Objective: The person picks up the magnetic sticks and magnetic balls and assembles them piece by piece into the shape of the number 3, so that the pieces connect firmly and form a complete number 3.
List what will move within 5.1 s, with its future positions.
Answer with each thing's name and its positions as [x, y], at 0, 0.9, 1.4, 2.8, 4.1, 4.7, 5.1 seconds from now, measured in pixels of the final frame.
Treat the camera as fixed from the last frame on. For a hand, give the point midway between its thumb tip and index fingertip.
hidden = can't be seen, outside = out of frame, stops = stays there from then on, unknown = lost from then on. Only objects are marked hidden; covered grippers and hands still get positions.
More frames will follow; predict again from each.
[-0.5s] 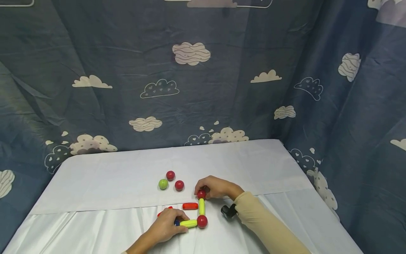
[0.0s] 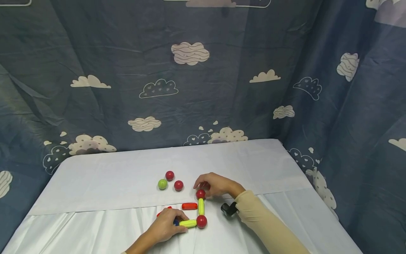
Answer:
red magnetic stick: [207, 187] [210, 186] [210, 185] [200, 182] stops
right hand: [206, 192] [210, 184] [210, 183] [203, 178] [185, 183] [184, 186] [183, 186]

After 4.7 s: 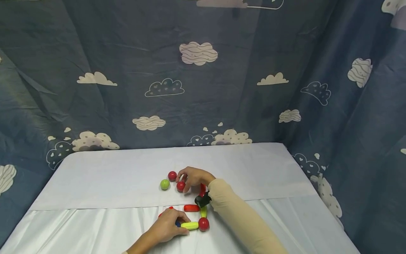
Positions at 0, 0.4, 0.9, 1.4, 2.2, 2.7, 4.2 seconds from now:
red magnetic ball: [181, 186] [181, 186] [181, 182] [189, 174] [201, 169] [204, 173] hidden
right hand: [187, 187] [186, 187] [186, 184] [192, 173] [205, 167] [208, 171] unknown

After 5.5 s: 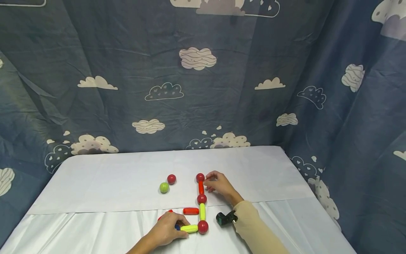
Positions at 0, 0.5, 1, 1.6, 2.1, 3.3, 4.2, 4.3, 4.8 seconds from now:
red magnetic stick: [191, 211] [191, 211] [191, 211] [191, 211] [191, 211] [187, 205] [187, 178] stops
left hand: [196, 231] [196, 231] [196, 231] [196, 231] [194, 215] [193, 205] [193, 179] stops

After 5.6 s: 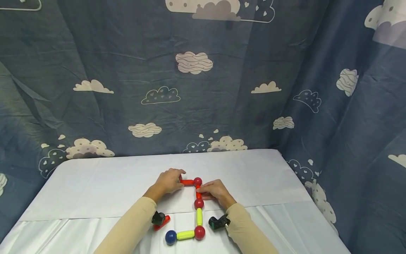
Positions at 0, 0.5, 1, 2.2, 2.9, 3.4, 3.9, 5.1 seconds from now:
red magnetic ball: hidden hidden [168, 183] [169, 183] [173, 183] stops
left hand: [191, 179] [181, 179] [176, 182] [178, 183] [183, 183] [186, 183] [186, 183] [170, 208]

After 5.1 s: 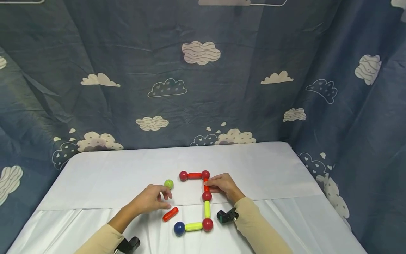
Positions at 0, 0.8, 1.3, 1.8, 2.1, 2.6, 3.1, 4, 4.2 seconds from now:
red magnetic stick: [171, 214] [171, 215] [172, 208] [180, 201] [183, 196] [189, 196] [192, 196] stops
left hand: [178, 201] [180, 214] [182, 209] [189, 201] [192, 196] [198, 196] stops

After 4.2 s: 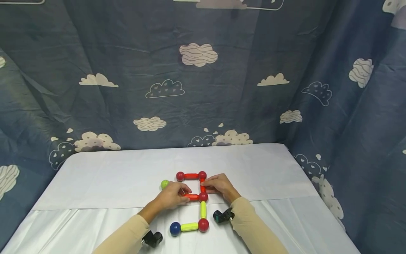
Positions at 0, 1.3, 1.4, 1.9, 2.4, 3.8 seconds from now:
green magnetic ball: [165, 185] [165, 185] [165, 186] [166, 188] [171, 197] [179, 198]
left hand: [196, 196] [174, 185] [174, 186] [175, 189] [180, 197] [187, 198]

